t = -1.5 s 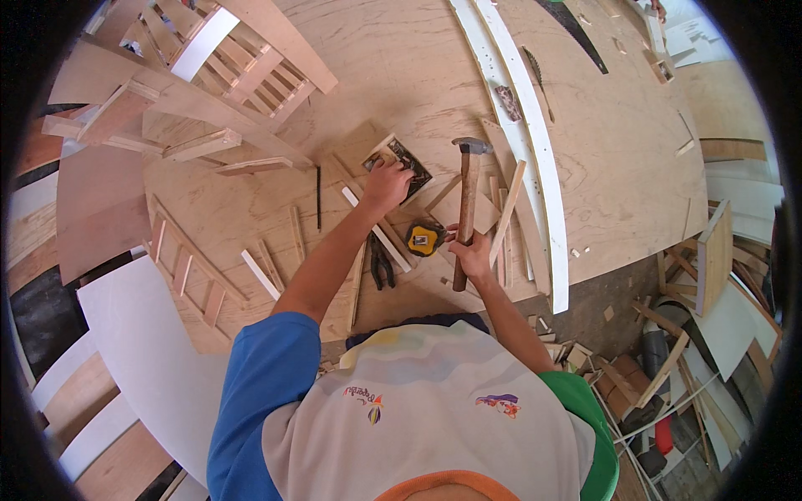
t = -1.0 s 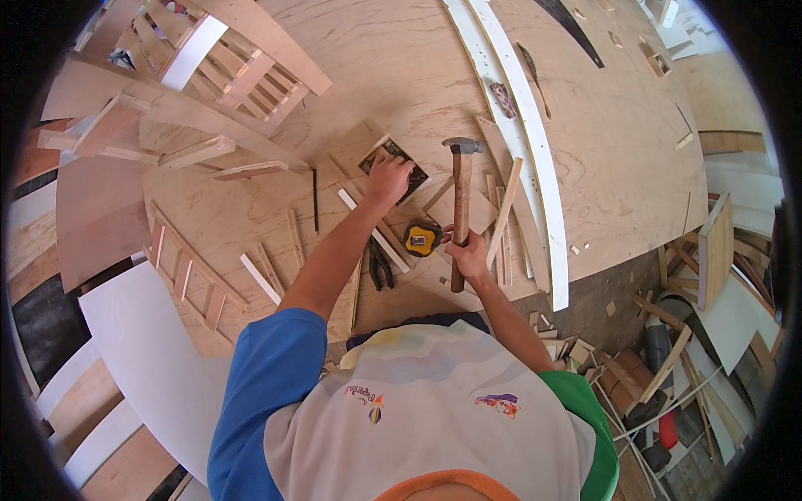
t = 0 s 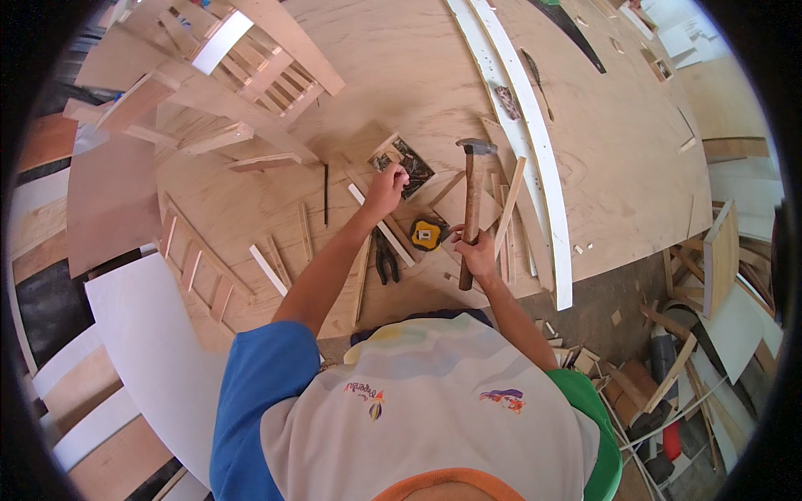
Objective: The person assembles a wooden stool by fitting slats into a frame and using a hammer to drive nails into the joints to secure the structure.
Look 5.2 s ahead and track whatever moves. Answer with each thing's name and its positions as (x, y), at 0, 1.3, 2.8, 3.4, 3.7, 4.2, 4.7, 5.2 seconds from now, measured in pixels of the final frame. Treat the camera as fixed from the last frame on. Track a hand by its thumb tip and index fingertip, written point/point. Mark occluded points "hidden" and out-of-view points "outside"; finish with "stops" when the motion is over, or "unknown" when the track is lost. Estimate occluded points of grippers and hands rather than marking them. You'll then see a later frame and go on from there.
claw hammer with wooden handle: (472, 207) (399, 268) (328, 254) (350, 254) (343, 258) stops
white-faced wooden slat: (306, 233) (306, 233) (306, 233) (306, 233) (317, 236) (306, 236) (263, 268) (240, 288)
small metal nails: (406, 179) (394, 306) (302, 334) (282, 317) (265, 321) (268, 323) (271, 299) hidden
left hand: (406, 178)/(404, 177) (394, 307)/(395, 307) (303, 334)/(303, 335) (281, 317)/(281, 316) (263, 320)/(264, 320) (262, 315)/(265, 314) (262, 295)/(267, 293) (210, 293)/(214, 295)
right hand: (460, 245)/(456, 232) (398, 302)/(403, 300) (339, 275)/(346, 268) (353, 272)/(362, 261) (326, 267)/(334, 253) (321, 277)/(326, 256) (300, 286)/(292, 272) (264, 298)/(264, 284)

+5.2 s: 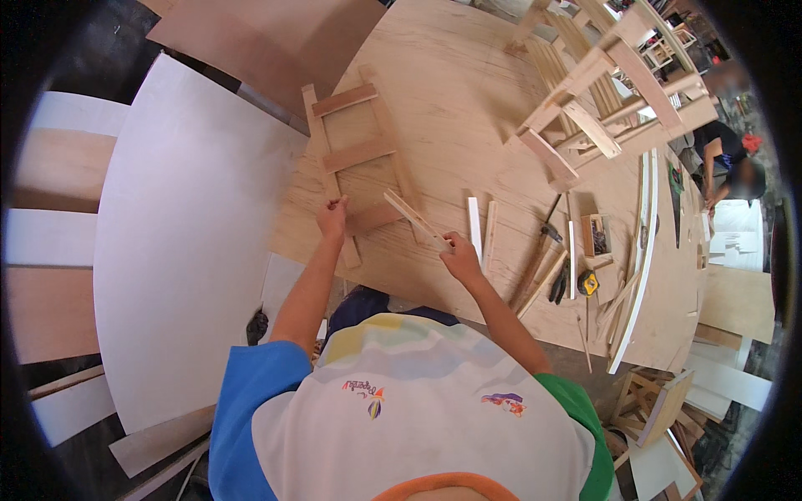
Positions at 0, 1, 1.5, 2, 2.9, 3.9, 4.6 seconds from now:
white-faced wooden slat: (419, 222) (366, 143) (396, 126) (412, 132) (417, 285) (424, 293) (411, 302)
ladder-shaped wooden side frame: (360, 155) (356, 162) (364, 142) (367, 139) (410, 239) (421, 261) (412, 264)
left hand: (344, 198)/(341, 204) (317, 116)/(319, 121) (324, 89)/(325, 88) (313, 55)/(312, 55) (346, 210)/(336, 214) (340, 248)/(338, 261) (317, 261)/(320, 271)
right hand: (444, 250)/(448, 238) (367, 169)/(369, 168) (381, 151)/(384, 149) (419, 184)/(426, 176) (446, 308)/(444, 288) (443, 314)/(442, 305) (430, 320)/(429, 304)

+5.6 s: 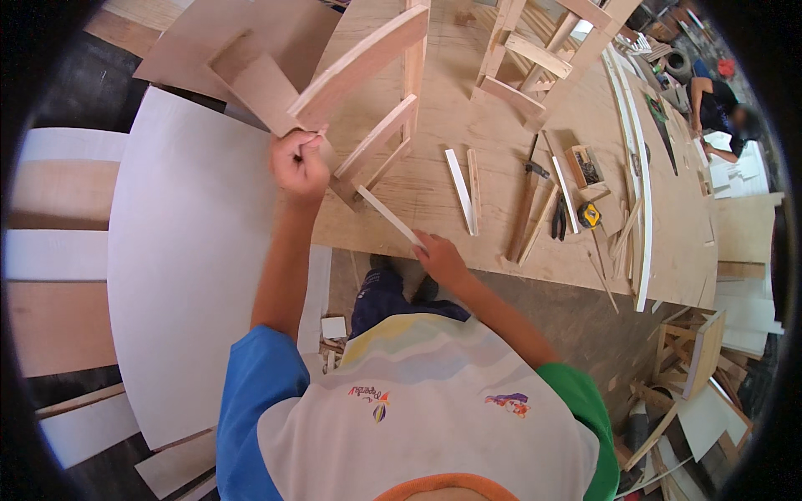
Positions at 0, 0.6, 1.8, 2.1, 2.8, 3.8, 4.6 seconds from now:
ladder-shaped wooden side frame: (375, 135) (367, 139) (368, 138) (367, 137) (366, 134) (363, 144) (348, 146)
left hand: (305, 135)/(299, 136) (301, 139)/(294, 140) (325, 168)/(318, 165) (341, 190)/(335, 187) (357, 185)/(352, 182) (357, 190)/(351, 187) (352, 190)/(346, 188)
right hand: (416, 248)/(416, 232) (410, 241)/(409, 227) (410, 240)/(410, 225) (411, 239)/(411, 225) (408, 240)/(409, 226) (402, 248)/(402, 237) (401, 248)/(398, 242)

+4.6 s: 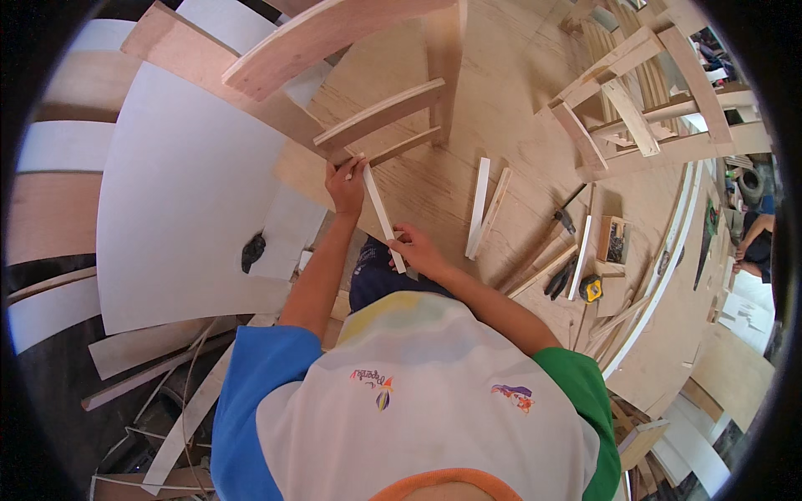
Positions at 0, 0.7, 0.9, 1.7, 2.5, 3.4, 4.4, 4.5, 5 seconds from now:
left hand: (366, 162)/(360, 157) (364, 161)/(359, 154) (364, 161)/(359, 155) (364, 159)/(358, 156) (361, 163)/(357, 158) (356, 166)/(355, 162) stops
right hand: (390, 242)/(391, 232) (392, 242)/(395, 231) (394, 241)/(395, 231) (396, 242)/(395, 233) (399, 243)/(397, 235) (398, 242)/(397, 224) (401, 246)/(395, 212) stops

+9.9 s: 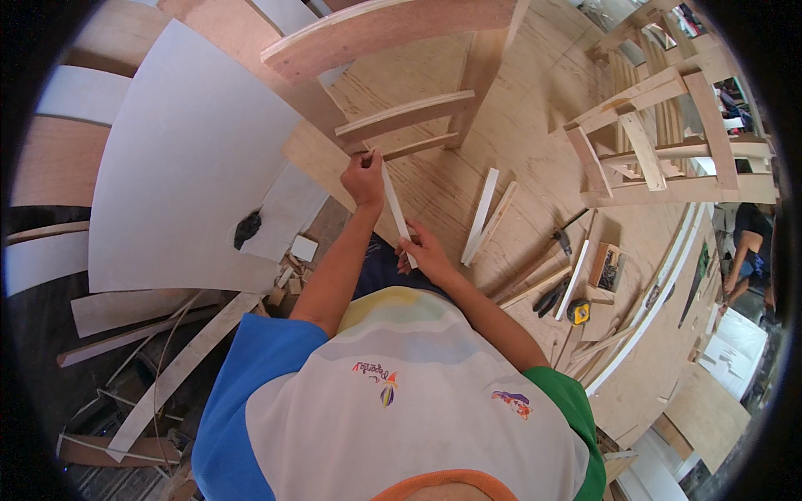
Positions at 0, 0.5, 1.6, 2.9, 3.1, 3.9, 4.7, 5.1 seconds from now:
claw hammer with wooden handle: (536, 263) (536, 263) (526, 253) (464, 174) (469, 158) (457, 125) (463, 172) (431, 219)
ladder-shaped wooden side frame: (405, 113) (393, 110) (415, 116) (373, 48) (373, 54) (377, 58) (434, 58) (434, 60)
left hand: (378, 151)/(372, 157) (375, 150)/(368, 155) (380, 154)/(375, 158) (383, 119)/(380, 113) (387, 135)/(383, 133) (375, 136)/(370, 134) (393, 107)/(392, 103) (376, 145)/(374, 145)
right hand: (402, 240)/(404, 221) (438, 231)/(440, 221) (515, 260)/(521, 251) (463, 190)/(468, 183) (467, 175)/(471, 167) (453, 132)/(470, 123) (456, 179)/(472, 173) (421, 226)/(439, 224)

